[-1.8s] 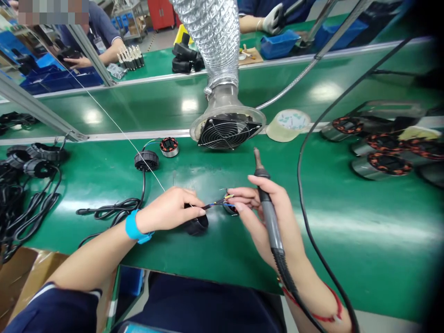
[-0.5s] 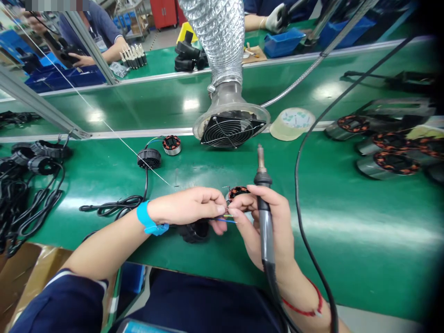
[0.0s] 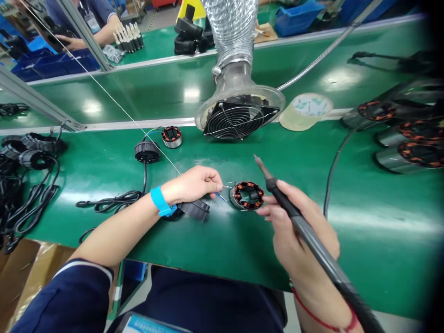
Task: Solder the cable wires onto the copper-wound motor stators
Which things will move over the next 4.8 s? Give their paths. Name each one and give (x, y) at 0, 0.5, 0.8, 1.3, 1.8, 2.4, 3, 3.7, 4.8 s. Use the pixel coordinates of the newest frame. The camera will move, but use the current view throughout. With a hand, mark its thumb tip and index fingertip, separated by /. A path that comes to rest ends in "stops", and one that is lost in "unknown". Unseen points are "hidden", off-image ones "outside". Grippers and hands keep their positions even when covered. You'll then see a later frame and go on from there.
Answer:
soldering iron: (302, 227) (305, 248) (301, 245) (300, 244) (299, 244) (297, 217) (264, 202) (264, 203) (288, 219)
right hand: (269, 205)/(275, 183) (268, 228)/(274, 220) (265, 226)/(271, 215) (265, 225)/(270, 216) (263, 223)/(268, 214) (269, 203)/(276, 179) (239, 193)/(248, 171) (236, 189)/(248, 166) (258, 200)/(263, 178)

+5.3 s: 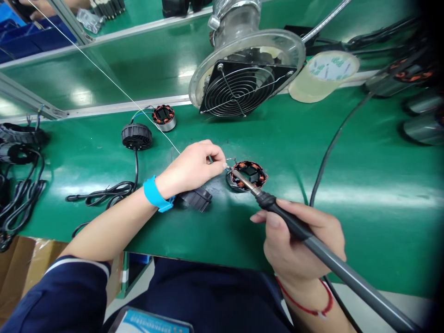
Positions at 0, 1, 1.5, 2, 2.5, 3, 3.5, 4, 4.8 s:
soldering iron: (309, 239) (300, 221) (269, 191) (257, 188) (277, 189) (262, 201) (306, 213) (318, 253) (313, 251)
left hand: (222, 165)/(221, 171) (223, 165)/(223, 170) (222, 164)/(222, 170) (221, 163)/(224, 172) (232, 172)/(235, 177) (218, 171)/(221, 179) (222, 174)/(223, 182) stops
right hand: (260, 214)/(277, 204) (263, 204)/(281, 184) (243, 178)/(246, 152) (236, 175)/(240, 150) (242, 172)/(257, 145) (241, 189)/(233, 168) (267, 192)/(278, 163) (271, 227)/(284, 215) (270, 226)/(281, 211)

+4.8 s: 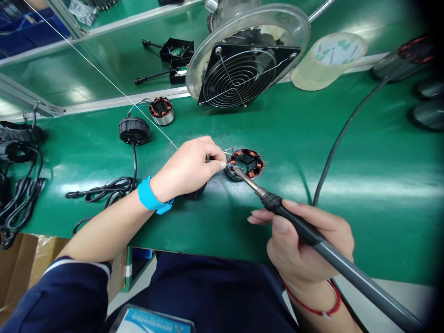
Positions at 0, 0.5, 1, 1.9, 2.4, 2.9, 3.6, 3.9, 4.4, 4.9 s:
soldering iron: (316, 240) (313, 204) (271, 182) (263, 184) (261, 186) (264, 184) (268, 185) (267, 185) (250, 182) (283, 171)
copper-wound motor stator: (245, 165) (243, 164) (240, 164) (242, 173) (243, 171) (244, 172) (247, 174) (249, 176) (245, 174) (208, 163)
black motor cap with cable: (194, 191) (192, 193) (189, 194) (205, 187) (215, 184) (208, 182) (201, 186) (207, 192) (206, 196) (167, 172)
left hand: (221, 163)/(223, 172) (221, 162)/(223, 170) (217, 162)/(218, 160) (216, 158)/(209, 167) (231, 161)/(225, 164) (226, 158)/(213, 165) (210, 170)/(197, 170) (229, 175)/(215, 176) (230, 166)/(214, 178) (179, 148)/(180, 159)
right hand: (271, 216)/(283, 201) (269, 175)/(267, 151) (246, 173)/(242, 148) (239, 182)/(239, 153) (239, 179)/(239, 154) (241, 177)/(242, 151) (246, 177)/(244, 151) (245, 177)/(244, 153) (231, 178)/(233, 153) (258, 165)/(260, 142)

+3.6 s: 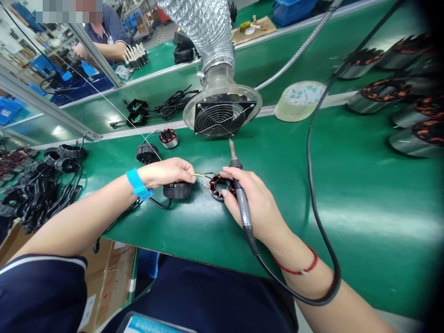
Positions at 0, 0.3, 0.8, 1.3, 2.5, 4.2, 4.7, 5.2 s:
soldering iron: (241, 197) (240, 198) (230, 195) (253, 188) hidden hidden hidden hidden
copper-wound motor stator: (221, 187) (221, 188) (219, 187) (197, 178) (195, 95) (145, 107) stops
copper-wound motor stator: (169, 139) (169, 139) (169, 139) (169, 139) (191, 87) (144, 100) stops
black motor cap with cable: (178, 190) (183, 194) (183, 197) (164, 182) (182, 120) (120, 114) stops
pair of black motor caps with cables: hidden hidden hidden hidden hidden (59, 166) (64, 176) (157, 212)
left hand: (199, 184)/(189, 183) (213, 188)/(203, 189) (213, 181)/(204, 191) (180, 167)/(181, 175) (196, 97)/(194, 99) (130, 179)/(131, 168) (96, 184)/(94, 188) (151, 202)/(160, 198)
right hand: (227, 191)/(221, 171) (225, 191)/(221, 172) (216, 191)/(215, 172) (236, 182)/(235, 164) unknown

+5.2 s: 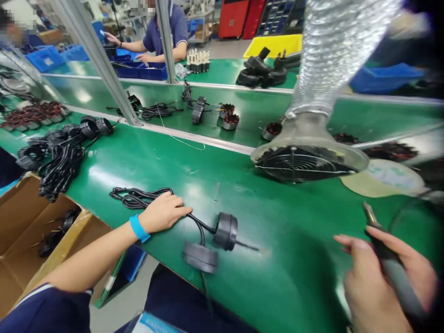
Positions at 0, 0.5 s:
pair of black motor caps with cables: (208, 239) (223, 254)
left hand: (182, 213)/(190, 211) (215, 224)/(214, 224)

